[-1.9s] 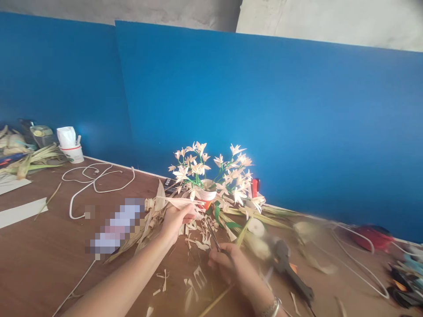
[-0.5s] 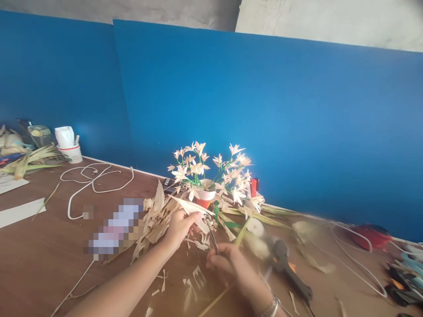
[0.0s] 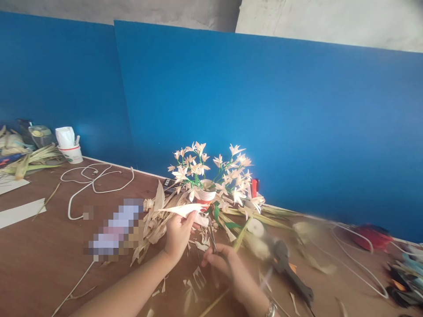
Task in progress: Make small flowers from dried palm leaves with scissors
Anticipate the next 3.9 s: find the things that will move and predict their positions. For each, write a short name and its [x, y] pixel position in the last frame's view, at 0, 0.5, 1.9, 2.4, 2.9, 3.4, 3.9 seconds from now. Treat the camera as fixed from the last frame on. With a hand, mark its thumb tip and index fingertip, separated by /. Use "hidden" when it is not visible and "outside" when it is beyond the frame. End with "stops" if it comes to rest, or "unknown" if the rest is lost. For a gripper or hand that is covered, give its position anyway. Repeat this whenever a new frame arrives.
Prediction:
dried palm leaf with fringed end: [185, 210] [188, 216] [187, 203] [196, 210] [199, 214] stops
left hand: [196, 212]/[196, 212] [201, 217]/[202, 218] [195, 205]/[194, 208] [196, 219]/[201, 213] [200, 223]/[203, 215] stops
right hand: [206, 254]/[207, 262] [208, 247]/[208, 256] [201, 257]/[206, 265] [201, 260]/[205, 267] [199, 260]/[205, 269] [200, 257]/[205, 267] [202, 254]/[206, 264]

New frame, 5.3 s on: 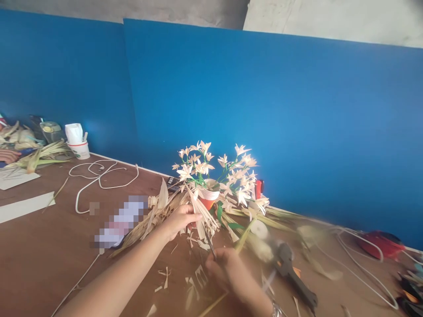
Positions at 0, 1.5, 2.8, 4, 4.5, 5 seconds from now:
black-handled scissors: [212, 249] [210, 257] [212, 256] [215, 251] stops
dried palm leaf with fringed end: [202, 213] [201, 216] [202, 213] [197, 208] [198, 215] [194, 206]
left hand: [205, 215]/[203, 218] [202, 220]/[203, 221] [204, 219]/[204, 222] [205, 215]/[205, 211] [204, 219]/[206, 216] [202, 214]/[202, 210]
right hand: [201, 262]/[209, 274] [205, 279]/[206, 284] [209, 274]/[208, 280] [207, 261]/[213, 270] stops

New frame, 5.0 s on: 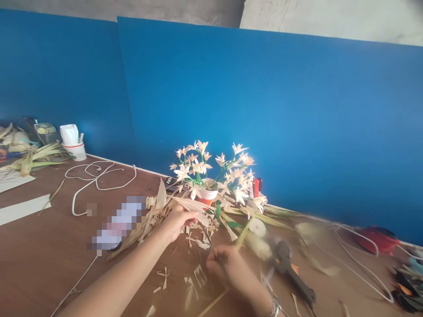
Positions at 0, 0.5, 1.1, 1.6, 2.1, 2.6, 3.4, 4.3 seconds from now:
black-handled scissors: [213, 250] [212, 248] [212, 253] [212, 255] [211, 253] [203, 261] [175, 268] [178, 268]
dried palm leaf with fringed end: [192, 206] [196, 209] [200, 214] [201, 218] [201, 217] [192, 205] [171, 207] hidden
left hand: [200, 213]/[200, 209] [199, 213]/[201, 212] [201, 222]/[202, 219] [201, 225]/[203, 224] [202, 223]/[203, 221] [186, 212]/[188, 216] [161, 208]/[162, 216] [198, 242]/[202, 249]
right hand: [207, 263]/[209, 270] [208, 266]/[210, 276] [210, 270]/[209, 279] [211, 273]/[210, 280] [210, 269]/[208, 276] [219, 279]/[213, 282] [182, 292]/[180, 275] [220, 289]/[211, 288]

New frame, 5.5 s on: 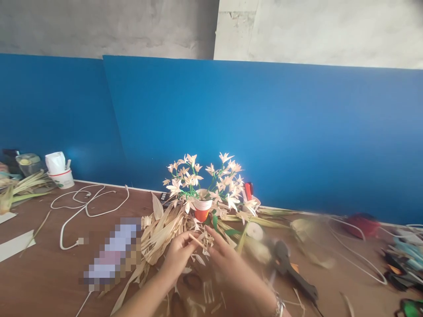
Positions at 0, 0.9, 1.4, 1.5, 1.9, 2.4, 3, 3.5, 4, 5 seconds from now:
thin wooden stick: hidden [201, 242] [200, 241] [200, 241] [212, 231] [218, 245] [216, 235] [220, 230] [211, 230] [206, 240]
small palm leaf petal: hidden hidden hidden hidden hidden hidden hidden [211, 247] [198, 233] [200, 237]
left hand: [200, 237]/[202, 240] [201, 240]/[199, 251] [200, 243]/[199, 253] [200, 243]/[199, 253] [193, 236]/[194, 245] [196, 246]/[199, 250] [202, 249]/[202, 251] [206, 256]/[210, 249] [201, 234]/[203, 238] [204, 239]/[204, 246]

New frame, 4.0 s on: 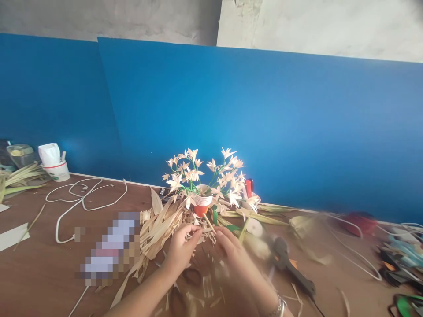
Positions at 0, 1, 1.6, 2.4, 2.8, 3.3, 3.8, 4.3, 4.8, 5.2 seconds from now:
thin wooden stick: [211, 226] [206, 236] [200, 236] [213, 226] [213, 228] [212, 229] [211, 230] [211, 231] [204, 234] [205, 235]
left hand: [202, 230]/[203, 234] [204, 235]/[204, 242] [200, 236]/[196, 247] [195, 237]/[194, 243] [194, 237]/[200, 238] [188, 232]/[188, 233] [187, 235]/[190, 237] [187, 235]/[190, 238] [198, 235]/[202, 236] [202, 233]/[202, 244]
right hand: [213, 236]/[209, 235] [209, 246]/[201, 232] [217, 259]/[199, 231] [221, 250]/[214, 223] [222, 250]/[214, 224] [224, 252]/[212, 227] [223, 252]/[212, 229] [223, 252]/[210, 229] [209, 243]/[203, 231] [210, 245]/[203, 233]

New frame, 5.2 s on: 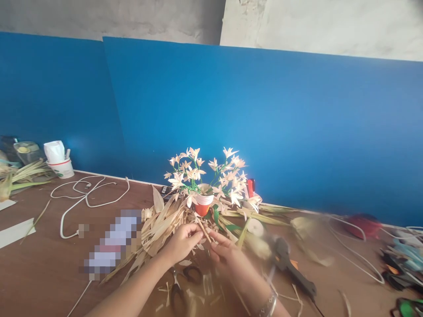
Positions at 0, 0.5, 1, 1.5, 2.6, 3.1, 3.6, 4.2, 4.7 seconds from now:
thin wooden stick: [206, 234] [205, 233] [215, 225] [212, 227] [217, 227] [214, 230] [216, 228] [207, 233] [204, 233]
small palm leaf petal: hidden hidden hidden hidden [199, 235] [203, 233] [209, 239] [203, 232] [201, 232]
left hand: [203, 232]/[203, 242] [203, 235]/[200, 244] [200, 233]/[201, 235] [189, 232]/[191, 234] [196, 237]/[203, 243] [205, 235]/[206, 238] [213, 245]/[210, 244] [207, 236]/[207, 240] [204, 238]/[201, 244]
right hand: [211, 244]/[204, 231] [216, 252]/[203, 231] [226, 247]/[214, 223] [226, 248]/[211, 226] [214, 235]/[215, 246] [210, 240]/[217, 250] [210, 238]/[212, 242] [210, 240]/[202, 235] [215, 249]/[202, 231]

